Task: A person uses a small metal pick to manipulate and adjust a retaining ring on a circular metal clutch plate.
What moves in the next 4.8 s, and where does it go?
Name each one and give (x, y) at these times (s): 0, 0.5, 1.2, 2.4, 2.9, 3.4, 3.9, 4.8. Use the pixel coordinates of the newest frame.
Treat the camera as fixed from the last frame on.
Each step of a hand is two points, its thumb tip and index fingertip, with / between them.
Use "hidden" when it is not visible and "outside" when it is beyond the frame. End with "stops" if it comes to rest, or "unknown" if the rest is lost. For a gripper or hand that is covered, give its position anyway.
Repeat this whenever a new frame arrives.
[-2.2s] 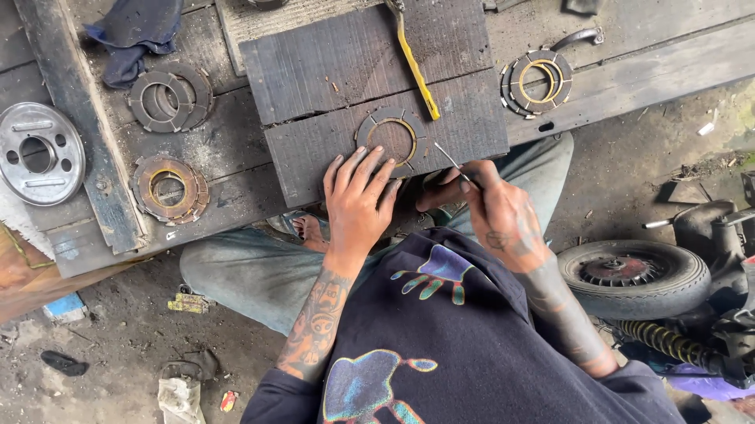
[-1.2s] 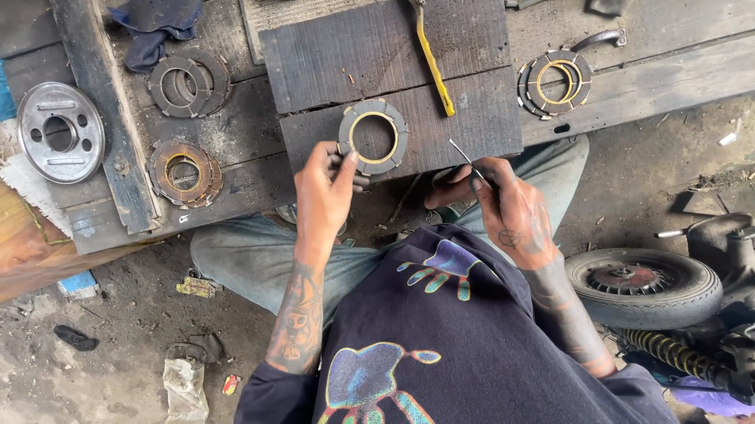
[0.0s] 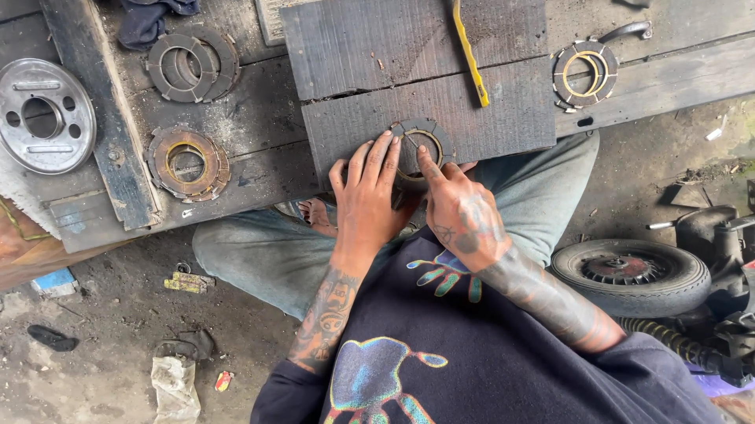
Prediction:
dark clutch plate with yellow inner ring: (416, 154) (418, 152) (418, 152) (423, 156) (424, 136) (426, 151) stops
small metal pick: (418, 147) (413, 143) (413, 143) (449, 146) (452, 155) (437, 169) (437, 171) (415, 141)
left hand: (414, 192)/(394, 139) (403, 194)/(394, 142) (399, 193)/(395, 141) (407, 126)/(400, 118) (397, 114)/(395, 93) (377, 101)/(379, 90) (366, 112)/(368, 91) (415, 179)/(398, 136)
right hand: (433, 190)/(421, 147) (432, 185)/(419, 144) (432, 181)/(418, 140) (466, 177)/(453, 142) (460, 176)/(451, 132) (454, 188)/(440, 158) (459, 190)/(443, 155) (436, 171)/(422, 141)

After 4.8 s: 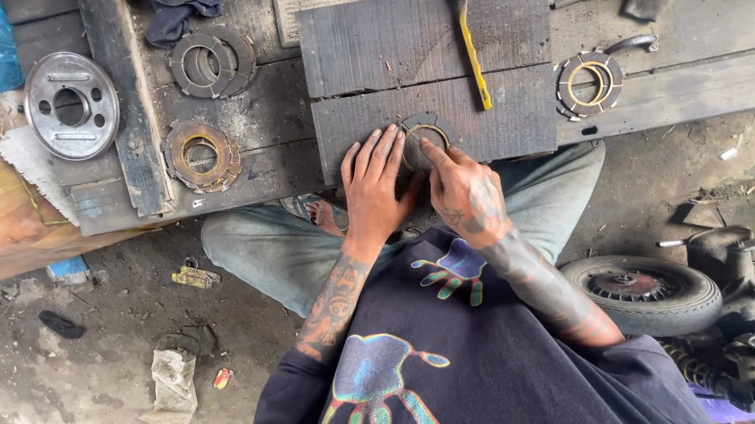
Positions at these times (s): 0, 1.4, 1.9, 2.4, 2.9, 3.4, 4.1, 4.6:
small metal pick: (416, 138) (429, 142) (431, 145) (421, 140) (415, 133) (415, 134) (413, 133) (453, 137)
right hand: (436, 168)/(422, 138) (446, 166)/(435, 137) (449, 171)/(437, 139) (443, 167)/(427, 139) (437, 161)/(420, 133) (437, 166)/(421, 135) (434, 158)/(415, 127) (466, 162)/(453, 136)

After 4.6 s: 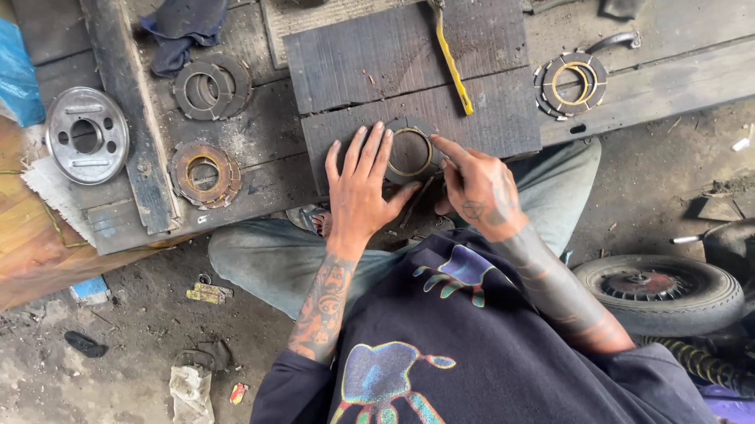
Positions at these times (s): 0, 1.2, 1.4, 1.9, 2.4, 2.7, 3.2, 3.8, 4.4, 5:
small metal pick: (434, 143) (414, 139) (413, 137) (405, 126) (412, 134) (413, 136) (412, 126) (409, 131) (415, 140) (415, 139)
right hand: (448, 165)/(434, 141) (431, 169)/(417, 136) (429, 169)/(415, 137) (422, 156)/(409, 125) (429, 164)/(416, 134) (429, 170)/(416, 135) (428, 165)/(416, 124) (426, 166)/(411, 130) (429, 171)/(420, 141) (428, 176)/(418, 141)

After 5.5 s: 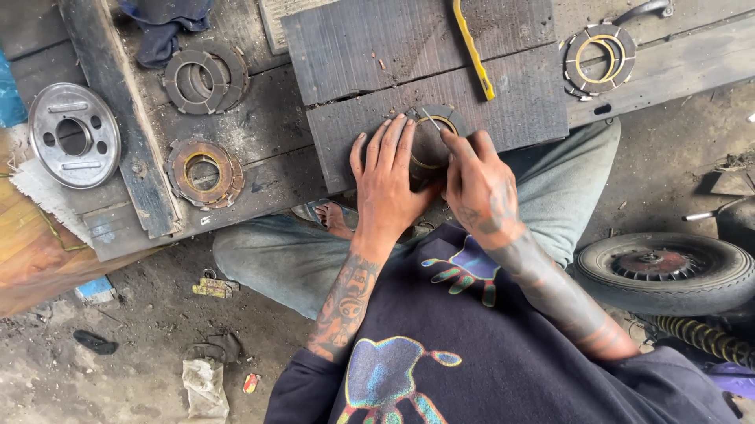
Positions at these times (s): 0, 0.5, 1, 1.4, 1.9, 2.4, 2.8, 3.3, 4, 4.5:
small metal pick: (439, 128) (435, 135) (440, 133) (433, 135) (430, 130) (430, 131) (421, 120) (424, 122) (434, 118) (460, 139)
left hand: (436, 177)/(410, 121) (428, 170)/(412, 122) (435, 174)/(412, 121) (429, 173)/(414, 125) (427, 173)/(413, 124) (425, 173)/(412, 125) (420, 170)/(412, 123) (412, 171)/(414, 123) (431, 179)/(415, 122) (444, 183)/(421, 105)
right hand: (453, 158)/(444, 133) (449, 171)/(439, 137) (453, 163)/(444, 131) (452, 169)/(438, 134) (445, 165)/(430, 129) (447, 165)/(433, 129) (442, 160)/(429, 126) (448, 157)/(431, 122) (451, 154)/(437, 120) (464, 155)/(462, 120)

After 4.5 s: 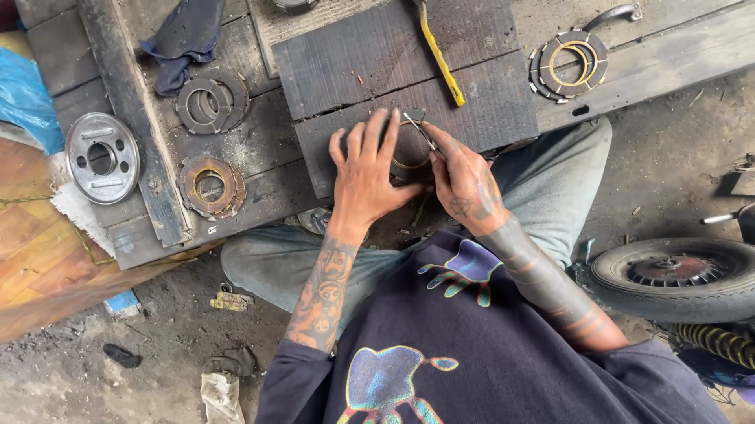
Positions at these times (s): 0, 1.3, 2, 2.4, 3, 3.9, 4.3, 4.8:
dark clutch plate with yellow inner ring: (408, 144) (413, 144) (424, 148) (426, 145) stops
small metal pick: (428, 141) (403, 127) (446, 139) (436, 135) (424, 128) stops
left hand: (423, 185)/(394, 113) (406, 184)/(386, 129) (427, 187)/(397, 117) (431, 181)/(406, 121) (422, 163)/(407, 119) stops
right hand: (434, 155)/(428, 123) (418, 154)/(400, 122) (460, 167)/(449, 134) (452, 169)/(438, 131) (438, 167)/(428, 127) (442, 160)/(428, 126) (438, 163)/(425, 124) (437, 163)/(424, 124)

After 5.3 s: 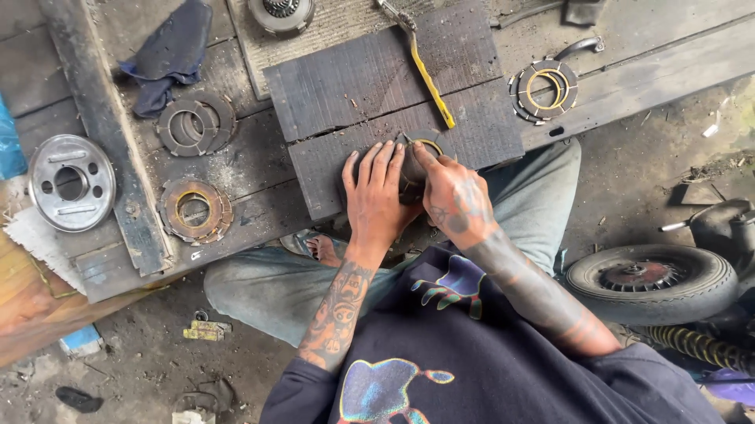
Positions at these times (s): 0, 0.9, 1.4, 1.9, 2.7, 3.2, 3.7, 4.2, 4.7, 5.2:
dark clutch plate with yellow inner ring: (420, 164) (430, 163) (425, 167) (416, 176) (410, 178) (410, 178) (409, 177) (420, 164) stops
small metal pick: (412, 143) (438, 161) (448, 161) (436, 146) (433, 152) (432, 146) (433, 128) (450, 171) (422, 159) (415, 155)
left hand: (418, 191)/(400, 146) (417, 200)/(397, 136) (410, 181)/(398, 143) (400, 167)/(403, 144) (398, 163)/(402, 146) (398, 164)/(402, 146) (398, 164)/(402, 146) (414, 186)/(395, 138) (420, 201)/(395, 155) (417, 201)/(395, 154)
right hand: (432, 182)/(416, 143) (457, 190)/(440, 161) (457, 176)/(446, 158) (447, 148)/(437, 137) (446, 214)/(442, 149) (458, 156)/(441, 141) (450, 132)/(442, 123) (460, 182)/(455, 168) (439, 183)/(426, 157) (434, 181)/(421, 154)

